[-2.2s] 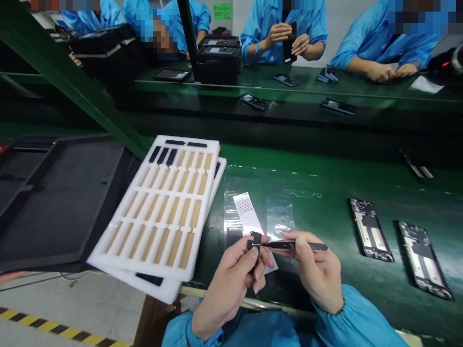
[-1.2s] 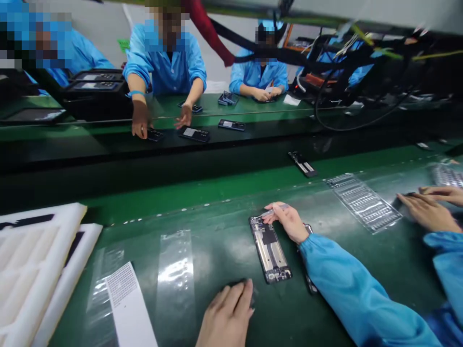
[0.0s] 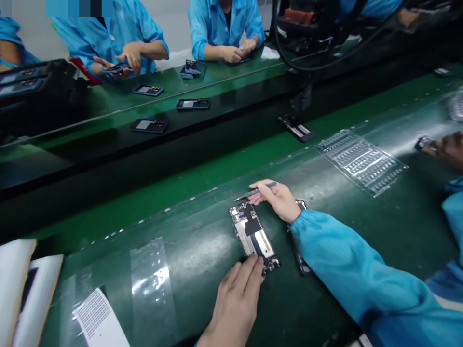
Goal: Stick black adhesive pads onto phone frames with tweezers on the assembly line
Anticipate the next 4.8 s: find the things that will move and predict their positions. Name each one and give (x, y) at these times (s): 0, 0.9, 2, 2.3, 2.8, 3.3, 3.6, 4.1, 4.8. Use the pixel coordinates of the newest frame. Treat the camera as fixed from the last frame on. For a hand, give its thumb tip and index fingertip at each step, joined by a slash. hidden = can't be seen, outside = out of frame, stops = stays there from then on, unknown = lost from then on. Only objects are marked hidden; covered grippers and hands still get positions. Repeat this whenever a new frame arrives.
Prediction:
black tweezers: (259, 190) (255, 192) hidden hidden hidden (220, 323) outside outside outside
left hand: (257, 281)/(263, 262) (259, 264)/(271, 251) outside outside outside unknown

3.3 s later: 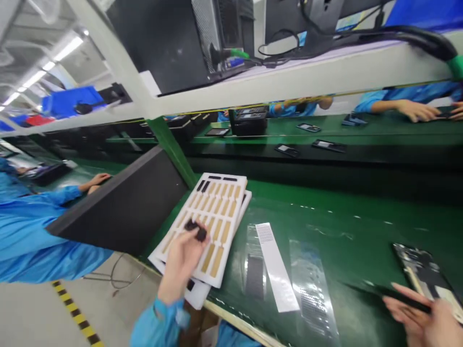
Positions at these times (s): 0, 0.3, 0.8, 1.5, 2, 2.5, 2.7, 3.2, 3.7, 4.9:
black tweezers: (402, 299) (301, 242) (265, 251) (305, 276) (312, 284) (361, 246) (306, 231) (321, 216) (325, 214) (348, 234)
bunch of small black plastic parts: (195, 230) (256, 278) (256, 277) (257, 274) (262, 281) (242, 258) (266, 265) (295, 240) (302, 235) (303, 228)
left hand: (202, 228)/(201, 223) (256, 283)/(260, 265) (243, 287)/(253, 264) (251, 251)/(270, 267) (261, 259)/(278, 273) (250, 253)/(248, 246) (252, 265)/(264, 250) (277, 243)/(291, 223) (286, 239)/(301, 221) (314, 230)/(313, 233)
right hand: (432, 287)/(389, 294) (295, 234)/(292, 241) (262, 245)/(260, 250) (300, 267)/(290, 264) (306, 274)/(295, 270) (347, 247)/(339, 245) (305, 222)/(302, 229) (323, 208)/(319, 215) (326, 208)/(321, 216) (347, 229)/(332, 231)

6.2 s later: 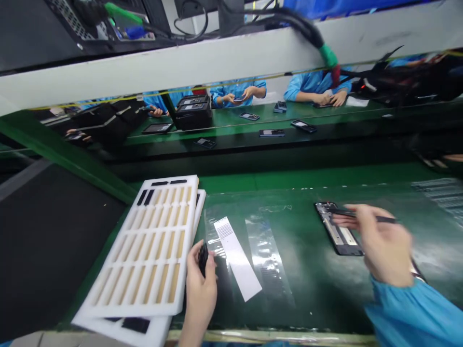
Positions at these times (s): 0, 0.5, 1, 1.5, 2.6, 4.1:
black tweezers: (362, 216) (240, 232) (241, 233) (242, 234) hidden (388, 215)
bunch of small black plastic parts: (203, 258) (218, 262) (230, 265) (229, 265) (232, 257) hidden
white sheet of adhesive dots: (237, 257) (237, 257) (237, 257) (237, 257) (226, 239) (255, 228)
left hand: (212, 254)/(204, 245) (208, 281)/(222, 250) (213, 275)/(226, 245) (215, 277)/(226, 244) (219, 269)/(229, 236) (342, 275)/(355, 267)
right hand: (355, 215)/(341, 214) (237, 228)/(236, 233) (240, 232)/(236, 235) (241, 235)/(235, 236) unknown

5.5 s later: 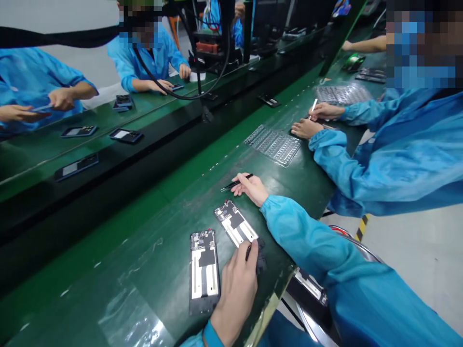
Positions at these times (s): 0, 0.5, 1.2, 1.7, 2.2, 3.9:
bunch of small black plastic parts: (259, 258) (260, 257) (257, 255) (254, 250) hidden (265, 312)
black and silver phone frame: (204, 270) (204, 270) (204, 270) (204, 270) (201, 270) (141, 211)
black and silver phone frame: (237, 227) (240, 225) (241, 225) (245, 222) (243, 226) (189, 173)
left hand: (242, 271)/(256, 242) (241, 270)/(258, 243) (239, 268)/(257, 241) (236, 257)/(258, 241) (204, 286)/(207, 253) (258, 309)/(265, 301)
right hand: (239, 174)/(234, 182) (233, 172)/(232, 182) (232, 171)/(231, 181) (238, 170)/(235, 177) (249, 201)/(254, 207) (349, 298)/(349, 302)

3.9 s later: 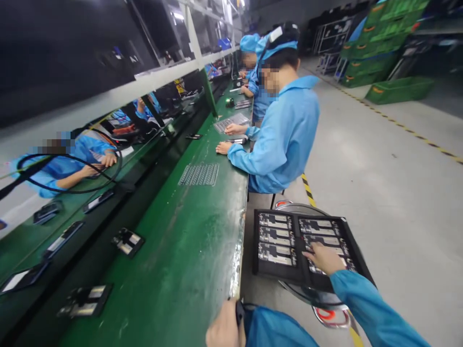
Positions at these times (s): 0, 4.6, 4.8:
bunch of small black plastic parts: (239, 310) outside outside
left hand: (233, 312)/(237, 302) outside outside

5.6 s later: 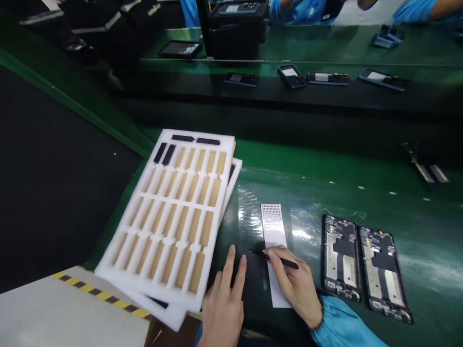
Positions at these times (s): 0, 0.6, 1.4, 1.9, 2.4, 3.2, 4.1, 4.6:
black tweezers: (277, 258) (313, 285) (327, 304) (351, 263) (358, 278) (343, 193) (341, 192) (329, 188)
bunch of small black plastic parts: (255, 277) (249, 281) (266, 285) (304, 290) (303, 256) (302, 211) (297, 212) hidden
left hand: (227, 290)/(245, 257) (237, 260)/(256, 264) (270, 273)/(276, 269) (280, 282)/(300, 264) (280, 293)/(307, 273) (281, 214)/(300, 196) (283, 209)/(300, 196) unknown
right hand: (272, 257)/(261, 255) (314, 277)/(295, 269) (324, 307)/(309, 291) (352, 257)/(336, 259) (356, 266)/(341, 273) (352, 183)/(328, 191) (358, 182)/(325, 190) (339, 175)/(314, 182)

